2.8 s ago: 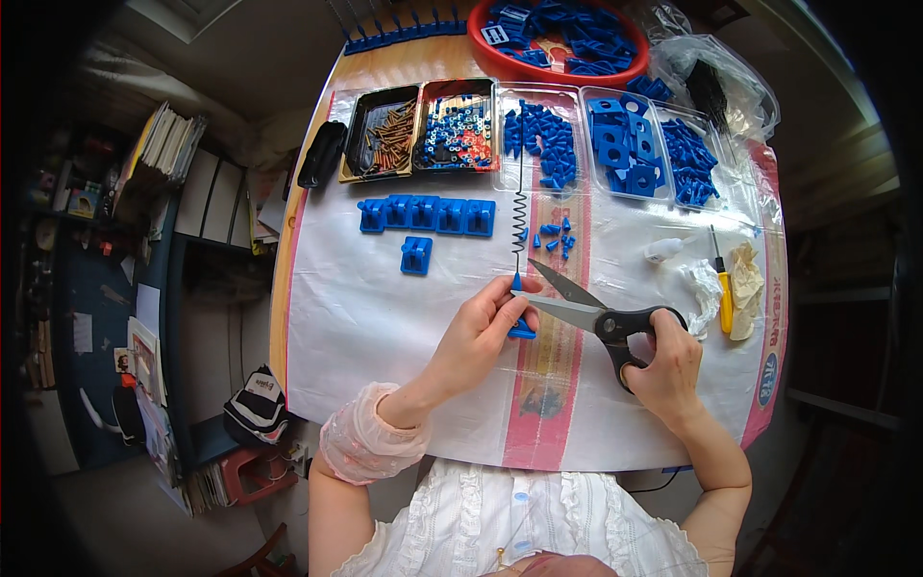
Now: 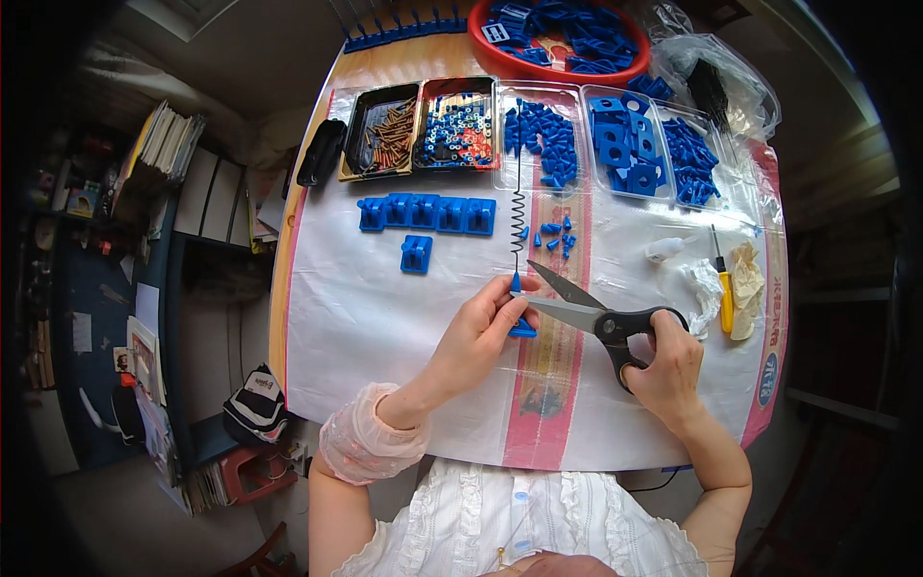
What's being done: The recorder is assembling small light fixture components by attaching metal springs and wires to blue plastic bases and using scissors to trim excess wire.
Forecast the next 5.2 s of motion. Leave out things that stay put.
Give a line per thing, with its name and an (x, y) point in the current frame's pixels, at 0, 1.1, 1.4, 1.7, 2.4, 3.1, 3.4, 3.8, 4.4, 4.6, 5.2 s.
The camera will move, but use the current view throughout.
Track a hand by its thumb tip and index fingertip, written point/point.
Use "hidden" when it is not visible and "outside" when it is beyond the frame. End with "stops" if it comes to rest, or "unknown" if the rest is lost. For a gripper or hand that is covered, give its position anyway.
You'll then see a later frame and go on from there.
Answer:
black-handled scissors: (607, 325) (607, 325) (607, 325) (608, 326) (627, 313) (623, 314) (622, 315) (610, 325) (627, 319) (622, 318) (610, 320)
blue plastic base with coiled wire: (516, 280) (515, 281) (516, 282) (515, 281) (510, 277) (512, 278) (512, 274) (507, 277) (498, 273) (500, 274) (512, 271)
left hand: (523, 297)/(537, 289) (524, 301)/(540, 296) (524, 300)/(542, 295) (524, 298)/(541, 293) (522, 296)/(537, 287) (497, 272)/(534, 287) (497, 271)/(531, 281) (527, 292)/(535, 289) (491, 266)/(522, 290) (488, 265)/(525, 283) (523, 295)/(535, 270)

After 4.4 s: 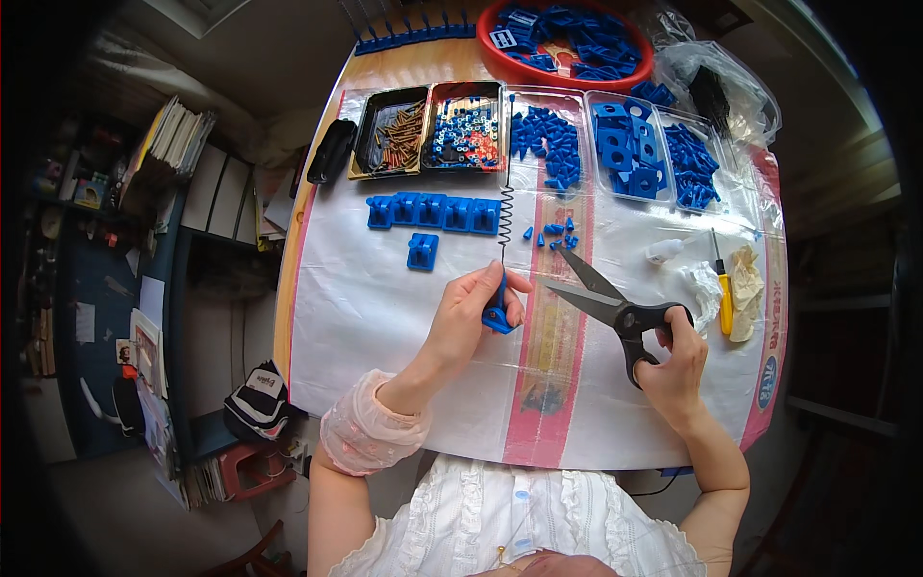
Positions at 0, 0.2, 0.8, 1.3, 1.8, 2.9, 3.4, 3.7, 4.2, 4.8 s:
black-handled scissors: (627, 319) (622, 318) (610, 320) stops
blue plastic base with coiled wire: (502, 271) (504, 273) (515, 269) (520, 275) stops
left hand: (495, 264)/(525, 288) (492, 263)/(528, 281) (525, 292)/(538, 269) (527, 291)/(542, 283) (527, 292)/(542, 286) stops

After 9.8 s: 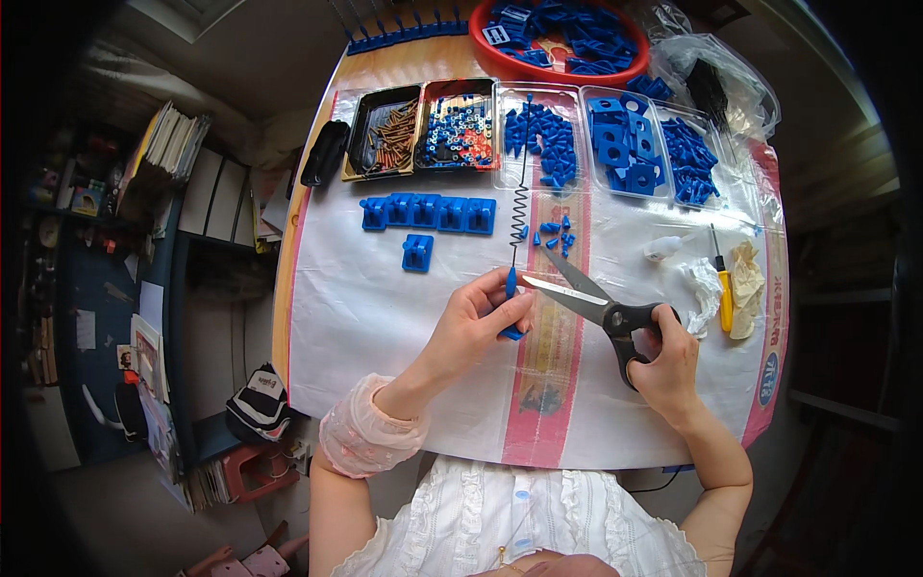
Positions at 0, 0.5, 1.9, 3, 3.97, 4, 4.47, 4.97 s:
left hand: (529, 294)/(542, 287) (498, 267)/(534, 294) (513, 274)/(533, 273) (531, 295)/(547, 283) stops

